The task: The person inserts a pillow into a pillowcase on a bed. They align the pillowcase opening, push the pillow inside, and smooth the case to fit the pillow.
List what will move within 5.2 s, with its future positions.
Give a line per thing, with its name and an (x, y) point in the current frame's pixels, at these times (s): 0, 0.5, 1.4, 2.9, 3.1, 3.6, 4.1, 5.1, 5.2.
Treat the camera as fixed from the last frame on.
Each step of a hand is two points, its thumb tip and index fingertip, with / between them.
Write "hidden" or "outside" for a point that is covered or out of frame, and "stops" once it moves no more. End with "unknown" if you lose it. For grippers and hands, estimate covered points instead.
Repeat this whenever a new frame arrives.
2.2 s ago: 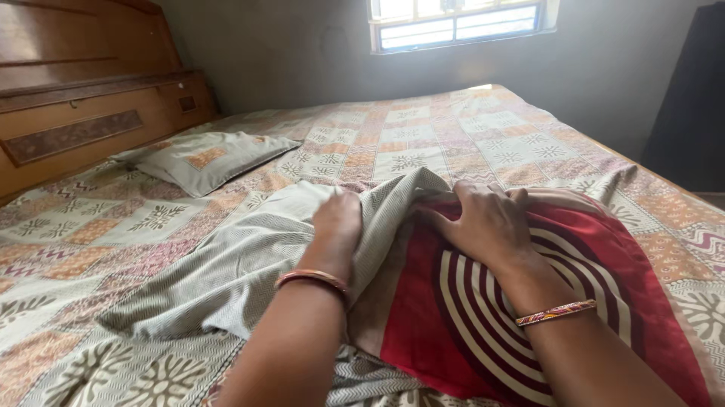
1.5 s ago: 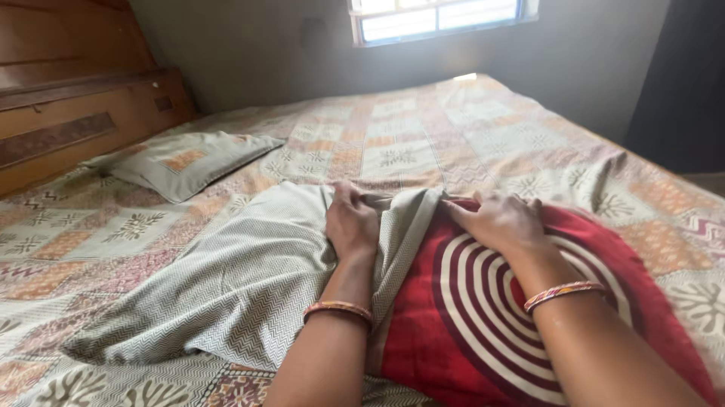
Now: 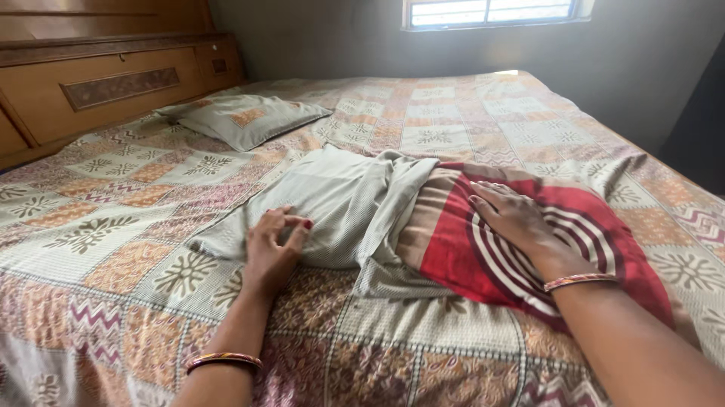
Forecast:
grey chevron-patterned pillowcase: (326, 213) (321, 223) (325, 217) (338, 211) (341, 216) (336, 206) (341, 205) (337, 206) (341, 198)
left hand: (306, 231)/(303, 227) (293, 254)/(284, 257) (285, 260)/(283, 235) (241, 225)/(243, 218) (304, 203)/(311, 200) (341, 217)/(329, 195) (341, 217)/(329, 195) (343, 226)/(330, 205) (346, 219)/(333, 210)
right hand: (475, 204)/(476, 188) (457, 296)/(466, 220) (470, 238)/(468, 218) (466, 246)/(475, 222) (462, 254)/(472, 234) (419, 213)/(434, 190) (421, 188)/(434, 157) (428, 191)/(436, 168) (428, 189)/(435, 170)

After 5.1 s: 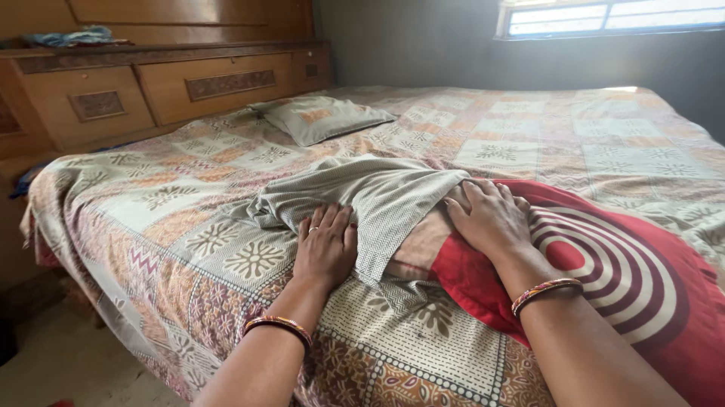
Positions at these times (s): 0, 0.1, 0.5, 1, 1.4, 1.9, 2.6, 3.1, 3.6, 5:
grey chevron-patterned pillowcase: (351, 206) (357, 199) (356, 211) (375, 224) (384, 228) (390, 223) (370, 185) (377, 227) (378, 241) (372, 184)
red and tan pillow with circle pattern: (476, 246) (479, 239) (499, 252) (503, 268) (505, 273) (504, 265) (484, 211) (500, 248) (482, 234) (487, 208)
left hand: (352, 226)/(346, 204) (356, 220)/(350, 209) (364, 162)/(363, 168) (402, 160)/(395, 158) (414, 169)/(408, 168) (404, 165)/(408, 171) (343, 89)/(344, 96) (325, 164)/(321, 170) (336, 181)/(337, 188) (295, 163)/(288, 179)
right hand: (448, 204)/(465, 181) (449, 202)/(464, 183) (473, 177)/(491, 185) (475, 194)/(483, 190) (472, 194)/(481, 198) (472, 195)/(483, 199) (466, 139)/(486, 135) (466, 176)/(484, 169) (428, 174)/(442, 182) (474, 156)/(489, 138)

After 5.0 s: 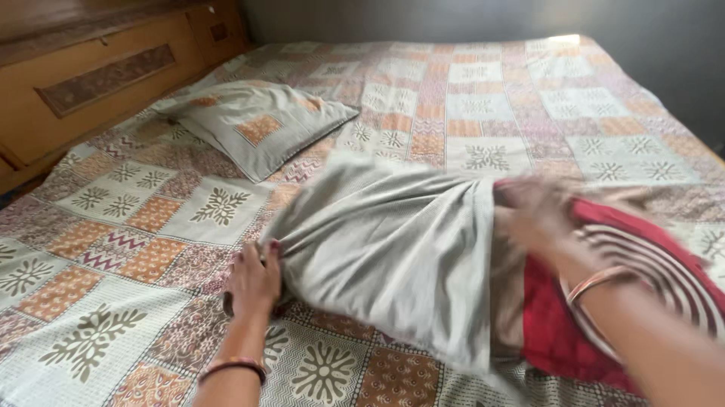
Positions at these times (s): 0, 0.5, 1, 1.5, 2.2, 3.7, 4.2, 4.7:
grey chevron-patterned pillowcase: (379, 249) (387, 253) (388, 259) (388, 258) (389, 263) (374, 256) (376, 259) (375, 262)
red and tan pillow with circle pattern: (535, 277) (530, 275) (538, 280) (542, 281) (555, 294) (547, 296) stops
left hand: (273, 242)/(266, 259) (327, 279)/(324, 255) (302, 297)/(309, 270) (275, 281)/(282, 266) (329, 290)/(329, 286) (378, 235)/(360, 219) (357, 228)/(350, 227) (344, 219)/(351, 225)
right hand: (508, 209)/(521, 183) (491, 237)/(492, 212) (517, 322)/(506, 267) (532, 297)/(514, 263) (542, 337)/(528, 277) (471, 234)/(479, 214) (470, 232)/(477, 212) (474, 219)/(487, 215)

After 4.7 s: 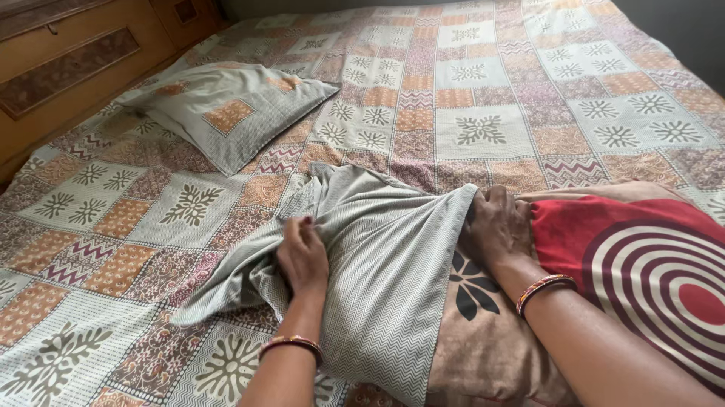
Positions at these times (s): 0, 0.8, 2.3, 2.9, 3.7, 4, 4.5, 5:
grey chevron-patterned pillowcase: (346, 266) (344, 269) (307, 279) (324, 275) (311, 279) (299, 254) (301, 266) (301, 273)
red and tan pillow with circle pattern: (538, 296) (542, 294) (541, 300) (518, 292) (513, 297) (512, 286) (511, 298) (519, 301)
left hand: (306, 220)/(315, 226) (373, 199)/(373, 207) (269, 196)/(261, 196) (268, 228)/(275, 231) (249, 289)/(252, 289) (225, 238)/(228, 252) (274, 287)/(270, 298) (290, 283)/(279, 311)
right hand: (455, 209)/(470, 201) (456, 219)/(464, 212) (466, 220)/(493, 196) (433, 226)/(443, 211) (440, 224)/(447, 221) (446, 222)/(455, 225) (448, 220)/(455, 227) (453, 230)/(458, 230)

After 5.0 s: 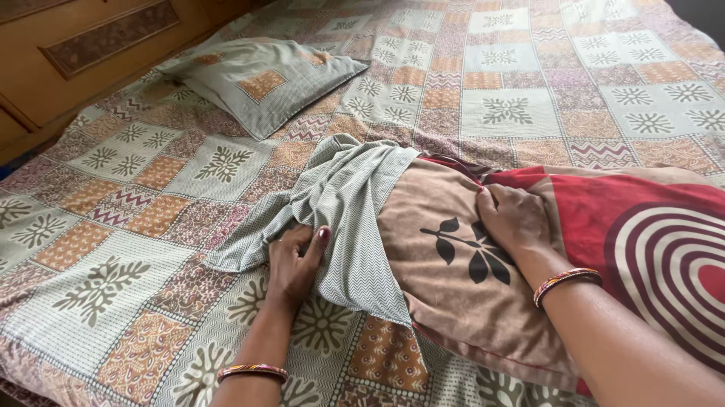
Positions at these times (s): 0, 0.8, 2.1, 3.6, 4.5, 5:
grey chevron-patterned pillowcase: (334, 220) (323, 280) (329, 292) (146, 397) (223, 377) (218, 364)
red and tan pillow with circle pattern: (542, 260) (536, 294) (555, 327) (521, 292) outside outside
left hand: (324, 227)/(311, 254) (277, 299)/(292, 275) (286, 349)/(291, 336) outside/(27, 398) (295, 400)/(255, 354) (242, 386)/(228, 339)
right hand: (481, 189)/(485, 193) (481, 248)/(485, 220) (563, 345)/(580, 321) (528, 352)/(551, 303) outside/(403, 404) outside/(425, 373)

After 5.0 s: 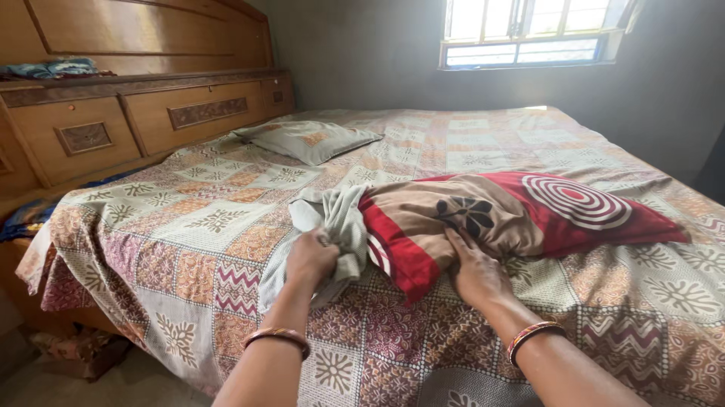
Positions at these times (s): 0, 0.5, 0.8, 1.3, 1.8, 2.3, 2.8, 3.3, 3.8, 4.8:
grey chevron-patterned pillowcase: (319, 240) (275, 181) (270, 168) (413, 185) (500, 189) (639, 170) (626, 188) (654, 198) (668, 222) (697, 212)
red and tan pillow with circle pattern: (510, 217) (486, 203) (488, 203) (520, 204) (520, 204) (520, 201) (524, 183) (536, 191) (521, 186) (537, 170)
left hand: (336, 248)/(323, 231) (237, 172)/(229, 154) (258, 142)/(262, 122) (379, 136)/(396, 110) (471, 173)/(469, 148) (538, 205)/(516, 180) (530, 204)/(511, 183) (544, 211)/(527, 188) (554, 207)/(533, 182) (575, 191)/(551, 165)
right hand: (460, 268)/(449, 228) (460, 242)/(455, 216) (425, 229)/(417, 224) (440, 168)/(437, 172) (531, 200)/(510, 178) (637, 198)/(651, 144) (620, 205)/(626, 195) (644, 213)/(653, 199) (650, 243)/(651, 234) (674, 233)/(676, 224)

